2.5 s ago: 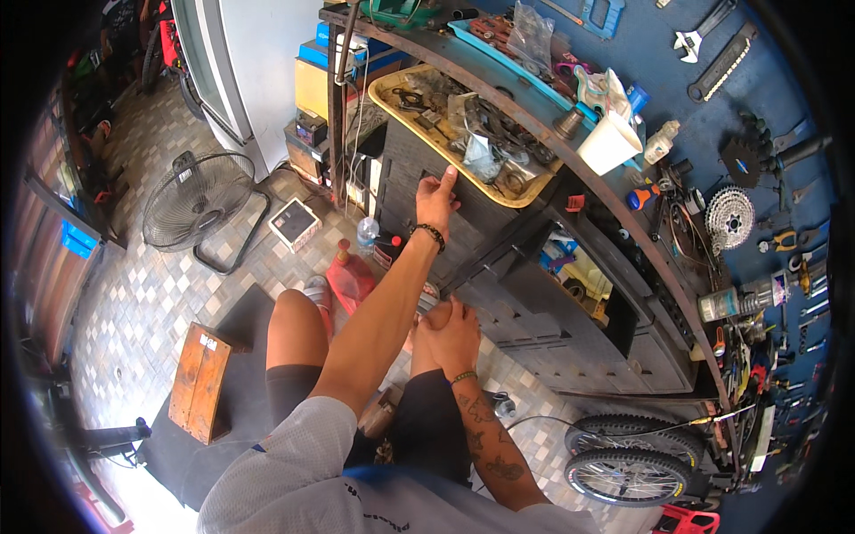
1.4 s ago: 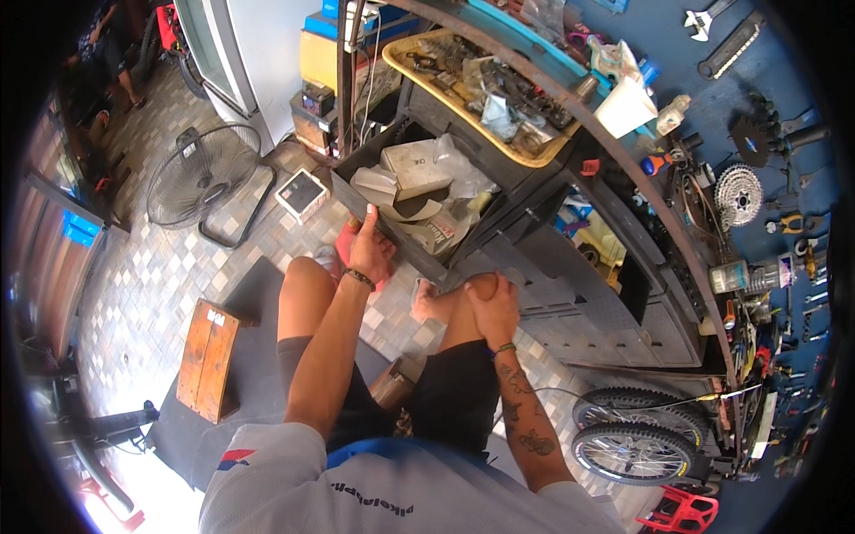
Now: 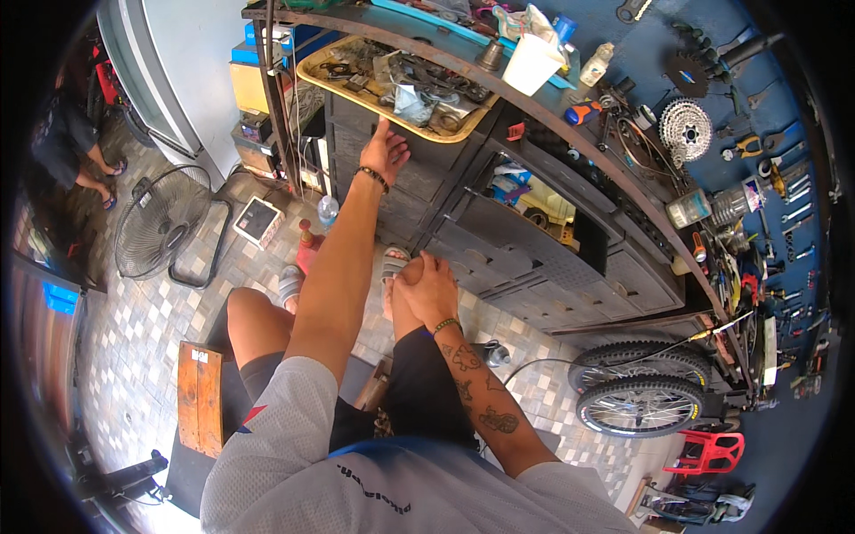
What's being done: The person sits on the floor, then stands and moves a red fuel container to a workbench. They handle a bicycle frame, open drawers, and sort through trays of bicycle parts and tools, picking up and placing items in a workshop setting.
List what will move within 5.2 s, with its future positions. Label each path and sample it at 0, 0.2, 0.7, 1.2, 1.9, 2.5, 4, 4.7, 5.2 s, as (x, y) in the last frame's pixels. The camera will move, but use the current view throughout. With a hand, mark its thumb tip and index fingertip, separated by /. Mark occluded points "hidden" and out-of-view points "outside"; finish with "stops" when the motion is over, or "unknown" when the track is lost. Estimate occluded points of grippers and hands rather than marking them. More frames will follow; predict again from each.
dark drawer with tape rolls: (390, 154) (384, 164) (338, 199) (351, 215) stops
white number card: hidden hidden (393, 152) (393, 152) (406, 146) hidden hidden (396, 142) (387, 131)
left hand: (382, 117)/(391, 131) (352, 162)/(365, 173) (287, 255)/(306, 252) (295, 161)/(297, 140) (372, 108)/(378, 97) (415, 170)/(438, 164) (386, 122)/(392, 116) (378, 140)/(378, 106) (378, 134)/(375, 122)
right hand: (400, 277)/(426, 252) (422, 280)/(450, 257) (424, 282)/(450, 256) (426, 269)/(435, 262) (431, 266)/(437, 267) (431, 267)/(434, 267) (425, 266)/(429, 268) (438, 268)/(441, 269) (439, 265)/(443, 267)

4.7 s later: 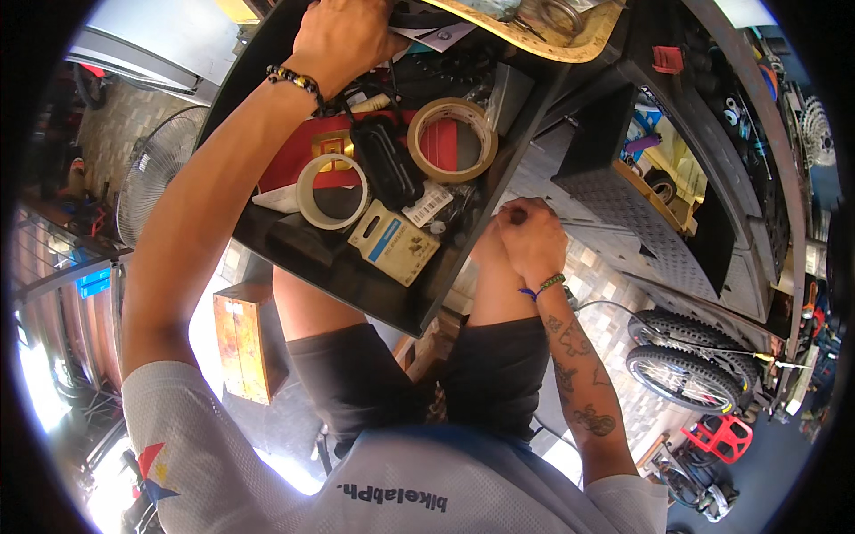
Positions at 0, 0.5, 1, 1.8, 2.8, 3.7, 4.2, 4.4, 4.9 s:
yellow tray of bike parts: (548, 21) (548, 21) (548, 21) (548, 21) (548, 21) (363, 92) (335, 226) (346, 280) (395, 323)
white number card: (438, 32) (423, 16) (420, 32) (407, 105) hidden hidden hidden hidden hidden
left hand: (405, 34)/outside (407, 23)/(400, 7) (484, 66)/(492, 34) (469, 313)/(458, 302) (455, 43)/(444, 33) (274, 239)/(270, 165) (255, 379)/(245, 328) (256, 404)/(243, 358) (280, 392)/(282, 357)
right hand: (506, 212)/(510, 210) (508, 210)/(512, 208) (507, 207)/(513, 207) (524, 204)/(535, 195) (515, 205)/(519, 204) (605, 131)/(518, 98) (522, 243)/(511, 186) (492, 361)/(499, 299) (492, 423)/(490, 398)

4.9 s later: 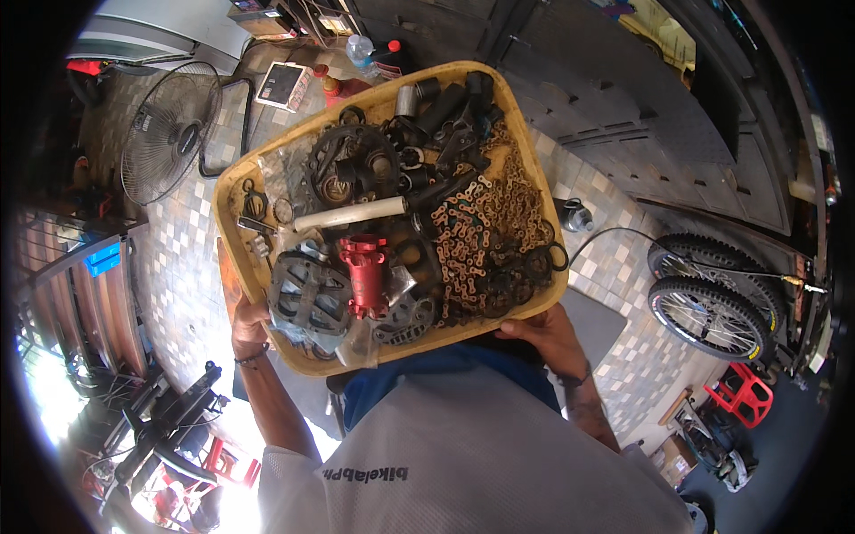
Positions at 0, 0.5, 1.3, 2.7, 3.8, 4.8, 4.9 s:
red bicycle hub: (365, 274) (365, 274) (297, 273) (274, 281) (345, 284) (311, 304) (311, 304)
grey platform pedal: (310, 294) (310, 294) (250, 273) (244, 264) (268, 284) stops
grey chain guide plate: (405, 318) (405, 318) (341, 334) (306, 340) (364, 340) (342, 340) (342, 340)
black cylindrical bike part: (461, 133) (461, 133) (461, 133) (461, 133) (461, 133) (470, 140) (475, 144)
left hand: (272, 310)/(276, 275) (288, 283)/(247, 230) (363, 334)/(337, 294) (331, 355)/(294, 306) (378, 344)/(368, 302) (246, 303)/(249, 280) (245, 304)/(252, 282)
right hand: (502, 328)/(498, 300) (525, 283)/(535, 257) (476, 301)/(493, 241) (465, 280)/(463, 219) (476, 214)/(485, 140) (482, 168)/(461, 123) (483, 171)/(463, 127)

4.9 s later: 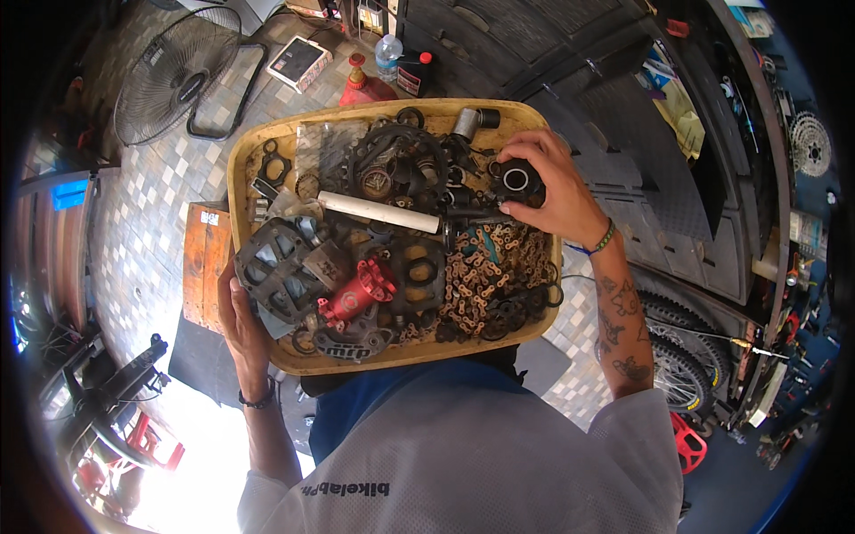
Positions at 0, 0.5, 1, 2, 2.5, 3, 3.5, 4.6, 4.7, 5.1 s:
black chainring: (395, 167) (395, 167) (364, 206) (363, 236) (362, 237) (363, 234) (379, 194) (415, 192) stops
white tube: (378, 212) (378, 212) (351, 228) (367, 250) (366, 251) (368, 249) (374, 242) stops
left hand: (232, 282)/(240, 259) (235, 281)/(249, 268) (237, 280)/(255, 270) (237, 276)/(260, 270) (237, 278)/(259, 270) (238, 276)/(260, 270) (240, 275)/(259, 276) (233, 273)/(260, 263) (235, 263)/(263, 255) (245, 261)/(267, 249)
right hand: (509, 206)/(507, 162) (454, 193)/(463, 117) (400, 234)/(360, 186) (378, 292)/(340, 266) (378, 292)/(339, 266) (381, 284)/(343, 262) (409, 218)/(388, 165) (578, 246)/(583, 234) (566, 262)/(570, 257) (562, 267)/(558, 271)

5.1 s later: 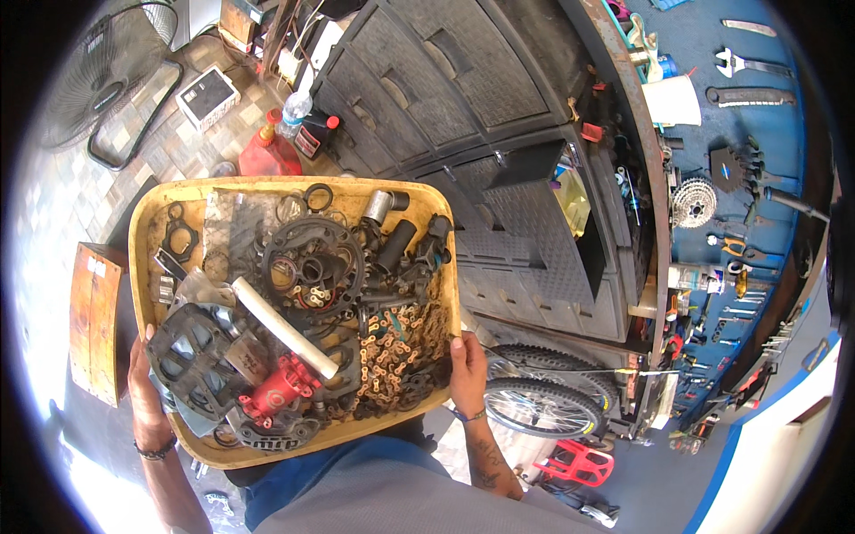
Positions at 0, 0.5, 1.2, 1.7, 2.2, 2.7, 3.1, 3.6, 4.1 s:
yellow tray of bike parts: (294, 316) (322, 197) (411, 95) (541, 85) stops
black tool case with red latches: (617, 187) (617, 187) (617, 187) (615, 186) (619, 205) (617, 236) (615, 256) (613, 260) (608, 262)
left hand: (140, 335)/(159, 320) (77, 305)/(92, 257) (270, 18)/outside outside (338, 108)/(347, 125) (344, 120)/(353, 136) stops
right hand: (456, 339)/(449, 342) (608, 214)/(537, 182) (559, 158)/(553, 140) (613, 204)/(626, 206) (619, 275)/(629, 280) (612, 329)/(620, 329) (609, 355)/(618, 348) (604, 355)/(614, 349) (601, 353)/(611, 349)

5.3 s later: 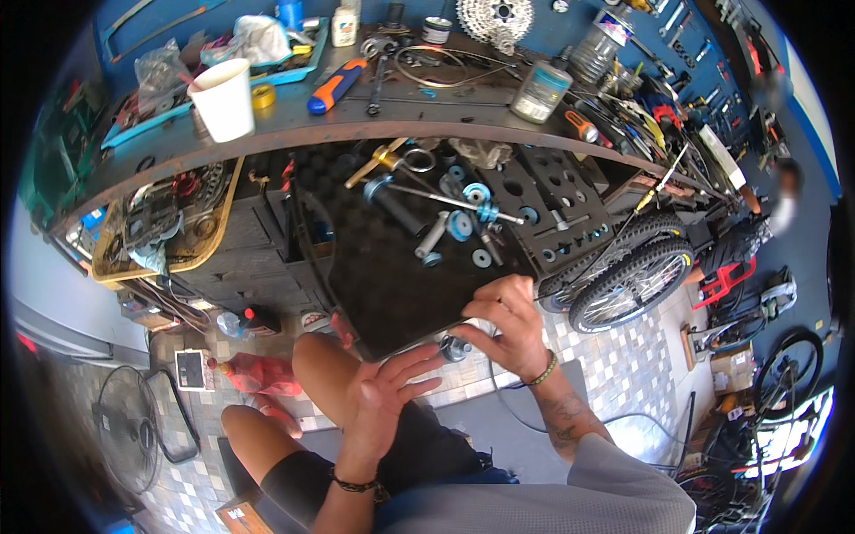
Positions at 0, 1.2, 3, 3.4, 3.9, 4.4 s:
black tool case with red latches: (434, 234) (432, 221) (383, 142) stops
dark drawer with yellow paper: hidden hidden (543, 208) (543, 208) (567, 231) (594, 276)
left hand: (363, 380)/(405, 342) (318, 311)/(351, 301) (378, 267)/(344, 261) (369, 271)/(332, 264) (350, 226)/(311, 221) (341, 225)/(302, 213)
right hand: (453, 334)/(467, 314) (505, 273)/(575, 252) (473, 224)/(476, 213) (499, 220)/(480, 222) (553, 243)/(541, 244) (578, 340)/(569, 328)

